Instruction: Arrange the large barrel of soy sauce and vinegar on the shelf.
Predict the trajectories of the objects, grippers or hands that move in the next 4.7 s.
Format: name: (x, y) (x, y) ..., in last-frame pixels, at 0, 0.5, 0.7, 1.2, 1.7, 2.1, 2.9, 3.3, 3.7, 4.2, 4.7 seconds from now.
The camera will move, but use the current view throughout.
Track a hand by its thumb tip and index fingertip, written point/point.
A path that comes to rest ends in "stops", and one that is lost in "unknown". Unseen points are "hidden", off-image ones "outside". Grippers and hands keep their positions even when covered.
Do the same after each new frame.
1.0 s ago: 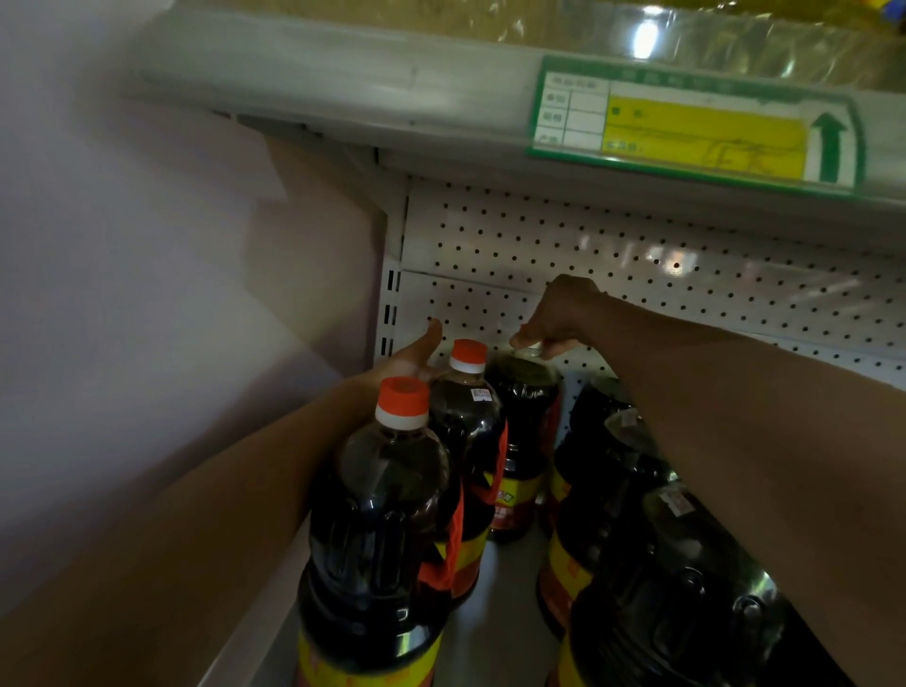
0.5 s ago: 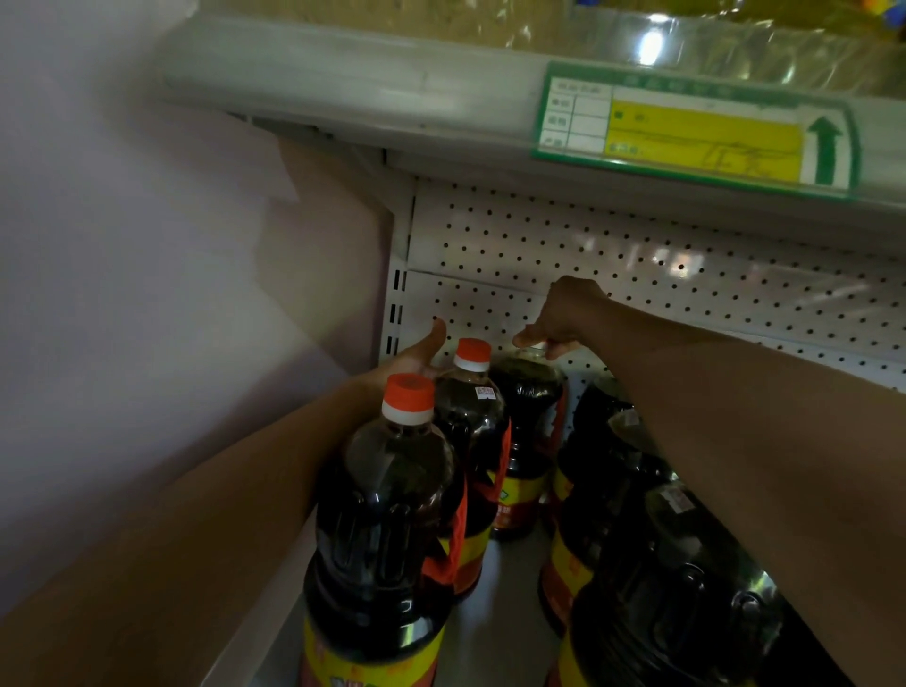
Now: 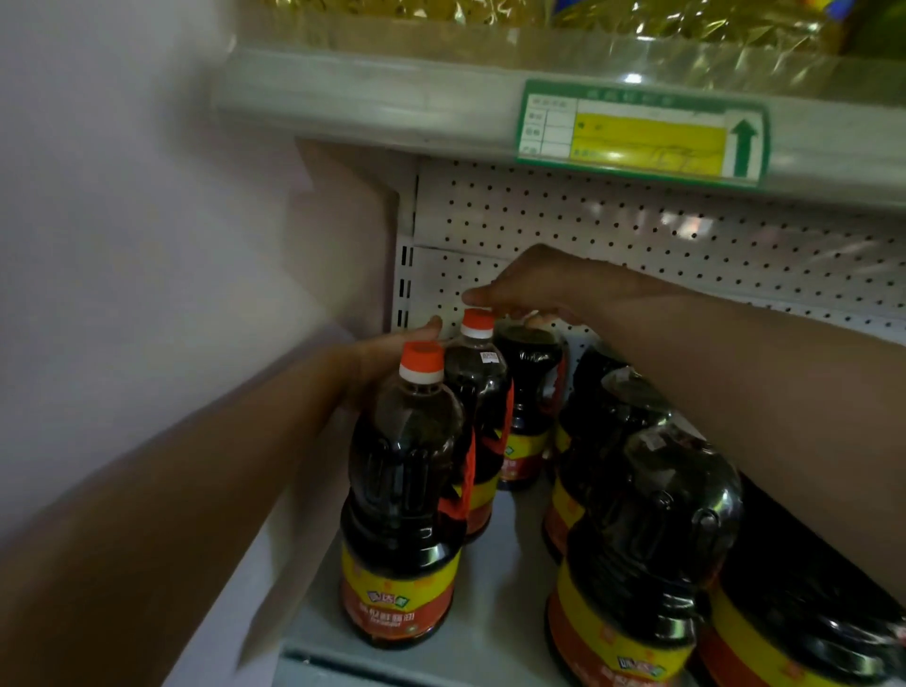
large soy sauce bottle with red cap: (481, 418) (486, 425) (488, 428) (506, 440) (522, 444) (559, 438) stops
large soy sauce bottle with red cap: (405, 496) (405, 496) (405, 496) (405, 496) (405, 496) (405, 496) (450, 514) (502, 512) (505, 513) (507, 528) (512, 528)
left hand: (442, 330)/(440, 372) (447, 301)/(456, 354) (449, 274)/(458, 339) (485, 286)/(476, 362) (484, 276)/(489, 353) (378, 322)/(417, 364) (438, 473)/(437, 459) (506, 473)/(490, 449) (504, 479)/(492, 456) (512, 507)/(464, 459) outside/(791, 655)
right hand: (461, 300)/(494, 305) (465, 331)/(471, 321) (469, 330)/(491, 326) (502, 335)/(535, 328) (526, 342)/(530, 326) (464, 299)/(481, 290) (452, 377)/(460, 355) (514, 390)/(526, 359) (518, 389)/(527, 355) (798, 329)/(822, 260) outside

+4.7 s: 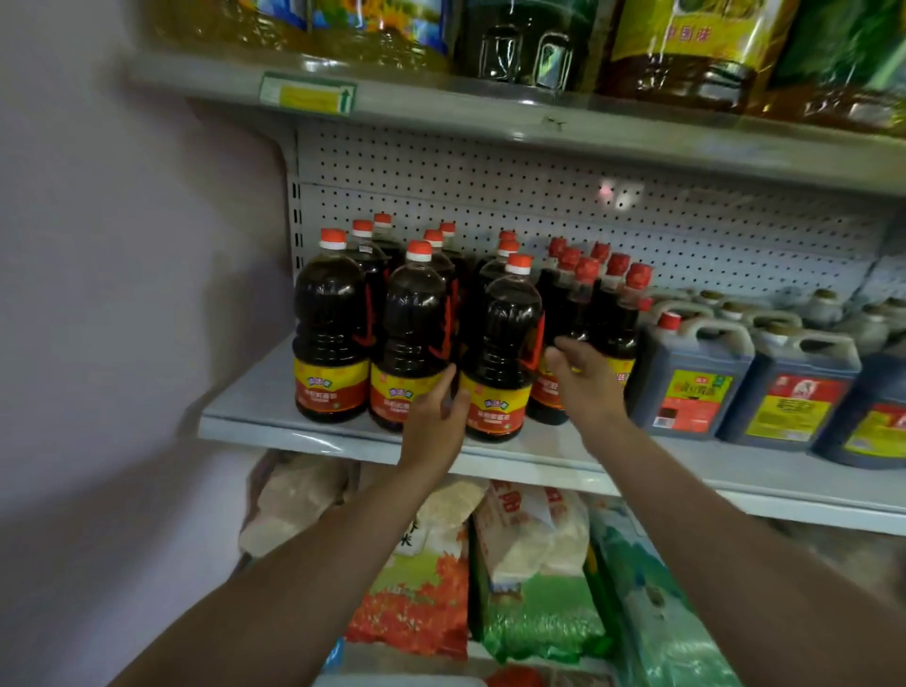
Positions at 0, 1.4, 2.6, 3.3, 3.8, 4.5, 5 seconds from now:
large soy sauce bottle with red cap: (413, 337) (413, 337) (416, 337) (425, 339) (429, 334) stops
left hand: (467, 386)/(458, 361) (493, 396)/(475, 368) (375, 372)/(369, 358) (381, 364)/(382, 355) (394, 369)/(390, 349) (289, 369)/(274, 351) (314, 352)/(305, 328)
right hand: (549, 350)/(554, 343) (522, 401)/(529, 380) (460, 388)/(462, 370) (440, 380)/(445, 362) (435, 383)/(441, 366) (380, 367)/(386, 362) (355, 358)/(360, 349)

